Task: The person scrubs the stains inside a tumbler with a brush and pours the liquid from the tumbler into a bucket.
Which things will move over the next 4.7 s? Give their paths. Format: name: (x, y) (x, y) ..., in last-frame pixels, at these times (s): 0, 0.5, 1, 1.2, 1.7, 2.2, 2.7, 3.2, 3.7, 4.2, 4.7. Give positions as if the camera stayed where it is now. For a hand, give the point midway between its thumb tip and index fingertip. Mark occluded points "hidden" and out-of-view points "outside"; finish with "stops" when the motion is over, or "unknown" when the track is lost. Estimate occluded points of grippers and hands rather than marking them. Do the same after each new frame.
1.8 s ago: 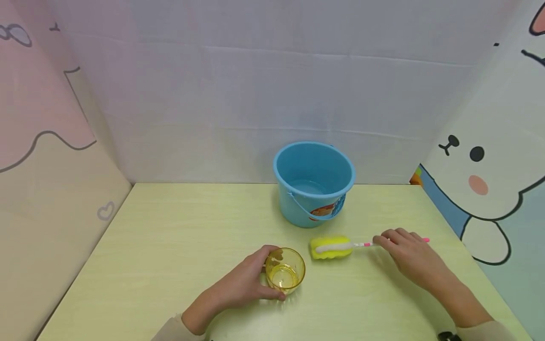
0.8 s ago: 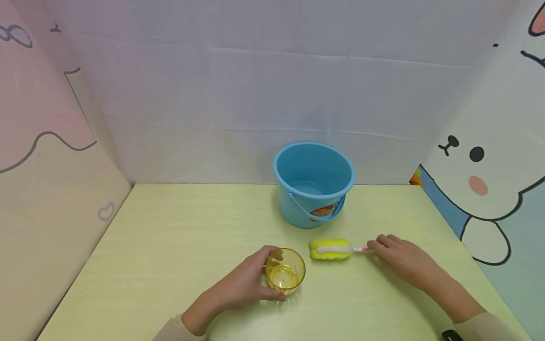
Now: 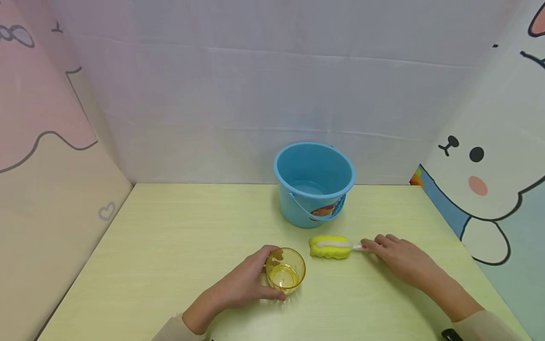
right hand: (369, 251) (369, 245) (374, 230) (375, 221) (375, 197) (373, 176) (368, 163) (358, 158) (352, 162) (350, 164) (349, 165)

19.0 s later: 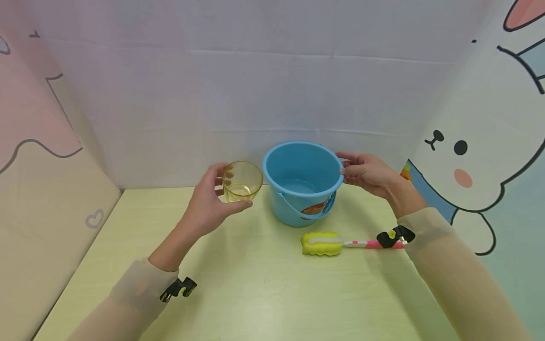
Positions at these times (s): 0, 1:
yellow transparent tumbler: (242, 182) (257, 234)
left hand: (239, 184) (256, 235)

